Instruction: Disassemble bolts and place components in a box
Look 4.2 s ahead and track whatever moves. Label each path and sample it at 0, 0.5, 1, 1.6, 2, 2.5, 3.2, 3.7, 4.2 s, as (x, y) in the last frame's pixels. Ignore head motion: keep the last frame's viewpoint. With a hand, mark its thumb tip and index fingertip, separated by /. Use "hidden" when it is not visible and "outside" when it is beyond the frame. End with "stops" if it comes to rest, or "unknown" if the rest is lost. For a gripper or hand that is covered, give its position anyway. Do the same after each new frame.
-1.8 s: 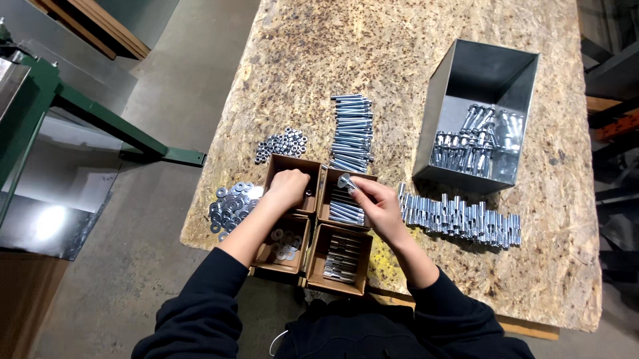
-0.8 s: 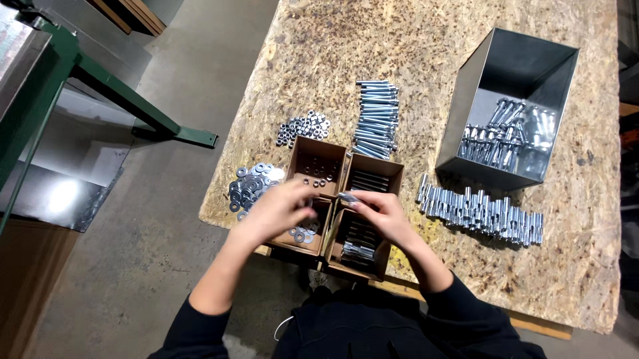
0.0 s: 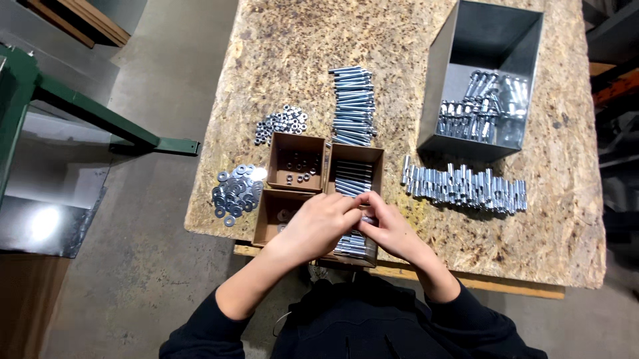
steel bolt: (364, 208) (411, 211) (407, 197) hidden hidden hidden hidden hidden hidden
steel bolt: (473, 85) (473, 85) (473, 85) (473, 85) (473, 85) (473, 85) (472, 82) (457, 78) (471, 119)
steel anchor sleeve: hidden hidden hidden hidden hidden hidden hidden (458, 79) (473, 119)
left hand: (346, 224)/(356, 213) (333, 230)/(339, 229) (346, 238)/(349, 236) (336, 219)/(346, 213) (322, 214)/(326, 208) (335, 201)/(339, 196) (348, 149)/(355, 145) (343, 150)/(348, 148) (360, 152)/(366, 145)
right hand: (357, 224)/(350, 207) (415, 219)/(405, 215) (413, 205)/(403, 195) (346, 188)/(344, 189) (349, 185)/(349, 185) (367, 174)/(366, 166) (466, 84)/(473, 89) (460, 83)/(463, 91) (469, 124)/(467, 122)

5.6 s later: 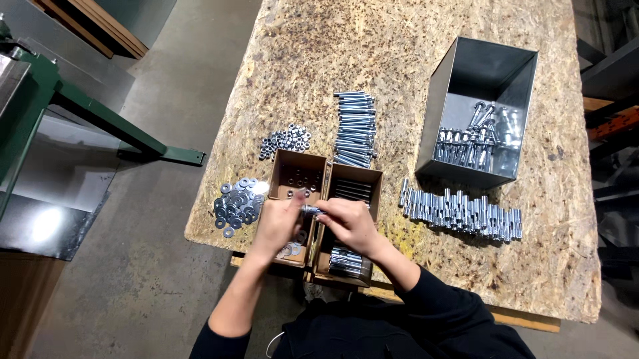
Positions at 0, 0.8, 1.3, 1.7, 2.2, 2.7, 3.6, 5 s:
steel bolt: (315, 210) (325, 207) (325, 206) (330, 197) (348, 191) (366, 193) (360, 196) (367, 218)
steel anchor sleeve: (316, 211) (326, 209) (325, 206) (331, 199) (348, 193) (364, 194) (358, 196) (351, 217)
flat steel washer: (309, 209) (317, 204) (317, 205) (319, 195) (339, 188) (355, 189) hidden hidden
steel hex nut: (305, 209) (312, 203) (313, 203) (313, 190) hidden hidden hidden hidden
left hand: (301, 193)/(297, 224) (308, 198)/(311, 200) (313, 194)/(311, 198) (313, 181)/(308, 196) (307, 171)/(296, 181) (298, 184)/(299, 185) (294, 238)/(292, 223) (340, 219)/(340, 218)
right hand: (318, 215)/(310, 206) (328, 212)/(318, 204) (326, 209)/(317, 201) (332, 205)/(325, 195) (346, 201)/(341, 191) (364, 201)/(360, 191) (360, 203)/(354, 191) (365, 229)/(358, 212)

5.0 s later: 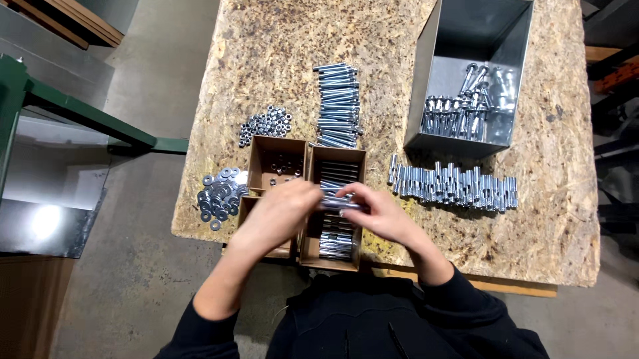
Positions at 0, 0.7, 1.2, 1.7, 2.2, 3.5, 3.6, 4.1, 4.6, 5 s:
steel bolt: (344, 203) (379, 183) (340, 176) hidden hidden hidden hidden hidden hidden hidden
steel bolt: (467, 77) (467, 77) (467, 77) (467, 77) (467, 77) (459, 63) (463, 60) (432, 138) (350, 196) (335, 199)
steel anchor sleeve: hidden hidden hidden hidden hidden (459, 65) (463, 62) (434, 139) (352, 198) (336, 200)
flat steel washer: hidden hidden hidden hidden hidden (461, 57) (465, 54) (427, 132) (344, 194) (328, 197)
steel hex nut: hidden hidden hidden hidden hidden (461, 53) (467, 50) (424, 130) (371, 165) (323, 196)
left hand: (318, 206)/(318, 205) (333, 236)/(334, 236) (336, 241)/(342, 237) (315, 236)/(320, 226) (320, 210)/(324, 206) (351, 169)/(357, 172) (352, 171)/(357, 172) (364, 174)/(368, 161) (343, 190)/(337, 198) (319, 195)/(319, 195)
right hand: (346, 214)/(338, 197) (387, 191)/(379, 181) (348, 181)/(344, 174) (333, 173)/(334, 172) (363, 162)/(365, 161) (460, 73)/(460, 79) (461, 69)/(461, 78) (436, 143)/(428, 133) (355, 200)/(348, 194) (339, 202)/(328, 194)

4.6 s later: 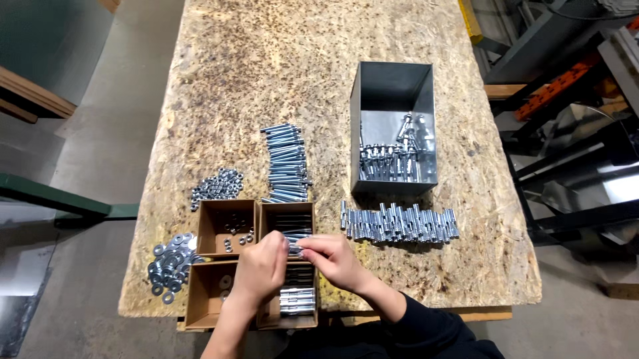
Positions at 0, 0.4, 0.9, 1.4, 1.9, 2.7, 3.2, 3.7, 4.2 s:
steel bolt: (295, 248) (279, 253) (272, 260) (263, 263) (272, 256) (290, 242) (284, 248) (250, 269) (267, 267)
steel anchor sleeve: (297, 249) (282, 253) (274, 260) (265, 263) (274, 255) (293, 243) (286, 249) (254, 269) (268, 266)
flat steel washer: (289, 246) (274, 251) (267, 258) (258, 263) (265, 254) (284, 239) (278, 245) (245, 270) hidden
steel hex nut: (312, 215) (269, 252) (265, 252) (262, 253) (259, 254) hidden hidden hidden hidden
left hand: (286, 243)/(282, 251) (263, 252)/(264, 251) (259, 246)/(261, 257) (247, 248)/(246, 268) (255, 254)/(261, 245) (235, 233)/(232, 230) (214, 226)/(221, 222) (235, 271)/(241, 265) (230, 292)/(235, 292)
right hand: (300, 252)/(293, 246) (284, 255)/(274, 249) (277, 262)/(269, 256) (267, 267)/(259, 262) (277, 258)/(267, 254) (295, 242)/(284, 236) (290, 247)/(279, 242) (254, 270)/(245, 268) (276, 268)/(268, 264)

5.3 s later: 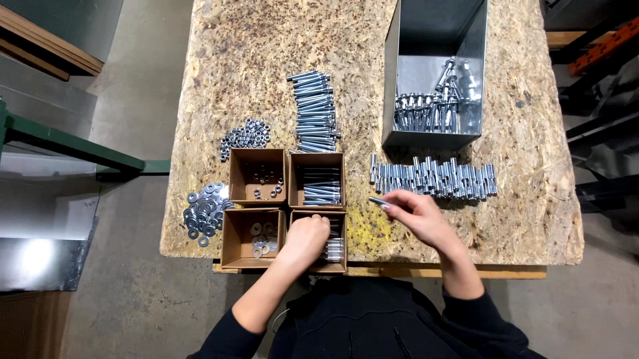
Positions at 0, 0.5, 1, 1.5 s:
left hand: (318, 230)/(320, 230) (316, 236)/(322, 232) (274, 210)/(280, 202) (282, 186)/(286, 179)
right hand: (388, 210)/(379, 204) (310, 187)/(310, 184) (322, 183)/(319, 186) (447, 67)/(445, 60)

